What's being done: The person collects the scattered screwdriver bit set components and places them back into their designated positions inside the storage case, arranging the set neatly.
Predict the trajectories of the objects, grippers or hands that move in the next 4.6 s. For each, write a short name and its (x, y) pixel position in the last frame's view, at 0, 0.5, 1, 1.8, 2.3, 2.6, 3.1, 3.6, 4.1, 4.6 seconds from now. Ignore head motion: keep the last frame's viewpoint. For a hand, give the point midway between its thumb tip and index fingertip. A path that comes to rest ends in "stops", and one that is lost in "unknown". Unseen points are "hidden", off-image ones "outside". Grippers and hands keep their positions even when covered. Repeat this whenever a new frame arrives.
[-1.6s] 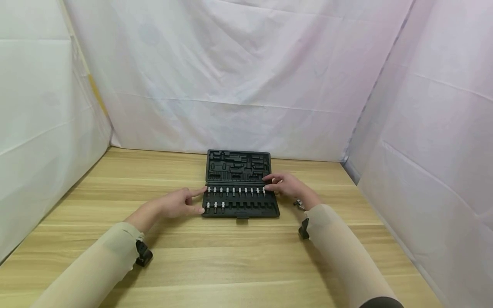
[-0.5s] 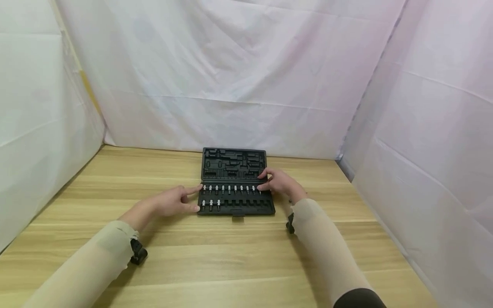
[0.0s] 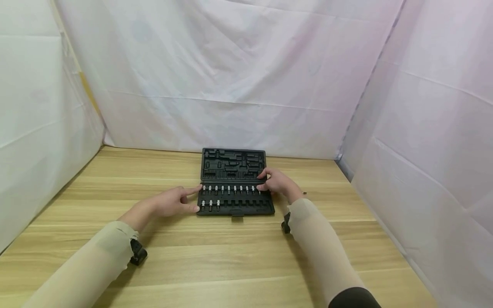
right hand: (258, 184) (258, 183) (258, 183) (265, 179) (288, 182) (301, 191) (306, 199) (308, 201) (311, 197) (302, 191)

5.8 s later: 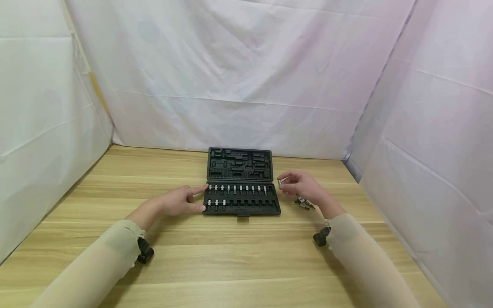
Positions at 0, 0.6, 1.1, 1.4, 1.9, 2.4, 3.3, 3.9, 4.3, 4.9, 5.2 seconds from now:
silver screwdriver bit socket: (280, 183) (272, 186) (271, 189) (271, 189) (270, 190) (270, 189) (270, 189) (270, 189) (270, 189) (270, 189) hidden
silver screwdriver bit socket: hidden hidden hidden hidden hidden hidden (307, 193) (313, 197) (310, 190) (279, 186) (264, 188)
right hand: (280, 183) (272, 186) (271, 188) (270, 186) (271, 187) (276, 183) (311, 195) (315, 198) (311, 191) (279, 187) (264, 189)

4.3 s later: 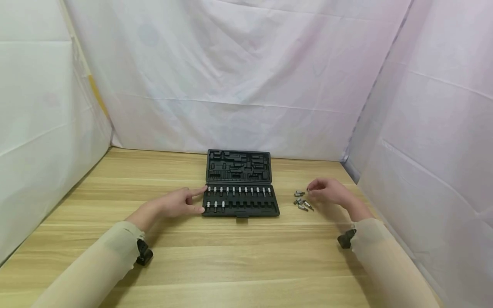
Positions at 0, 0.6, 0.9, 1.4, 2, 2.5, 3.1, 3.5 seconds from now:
silver screwdriver bit socket: (308, 191) (278, 187) (263, 190) (244, 196) (231, 201) stops
right hand: (309, 192) (278, 188) (263, 190) (243, 197) (230, 203) (230, 205) (227, 201) (226, 201)

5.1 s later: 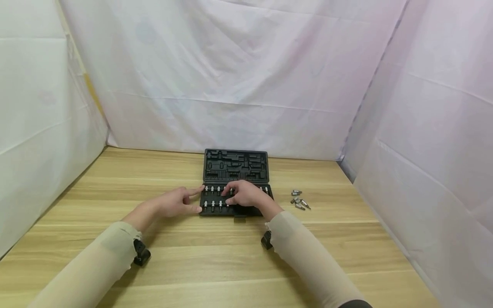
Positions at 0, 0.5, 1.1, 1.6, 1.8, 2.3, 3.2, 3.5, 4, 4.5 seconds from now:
silver screwdriver bit socket: (305, 204) (305, 204) (305, 204) (305, 204) (305, 204) (309, 205) (281, 192) (271, 190) (258, 191) (246, 192)
right hand: (224, 200) (232, 198) (282, 195) (306, 204) (307, 205) (310, 207) (282, 192) (271, 190) (258, 190) (246, 192)

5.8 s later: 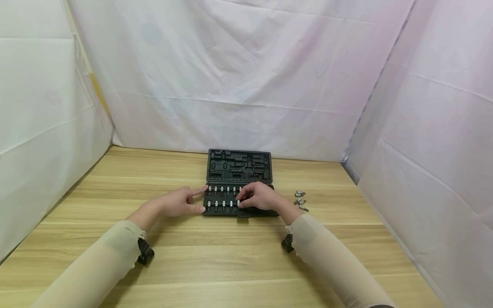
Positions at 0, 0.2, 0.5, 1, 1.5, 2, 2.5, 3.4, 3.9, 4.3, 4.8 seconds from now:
right hand: (238, 205) (238, 205) (235, 200) (234, 201) (233, 201) (233, 202) (233, 200) (298, 182) (300, 191) stops

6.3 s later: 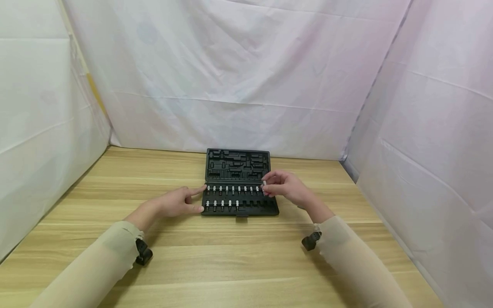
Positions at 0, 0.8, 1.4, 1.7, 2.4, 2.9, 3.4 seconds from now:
silver screwdriver bit socket: (264, 184) (256, 187) (249, 194) (245, 199) (244, 203) stops
right hand: (264, 185) (256, 187) (249, 195) (245, 200) (245, 205) (242, 202) (242, 201)

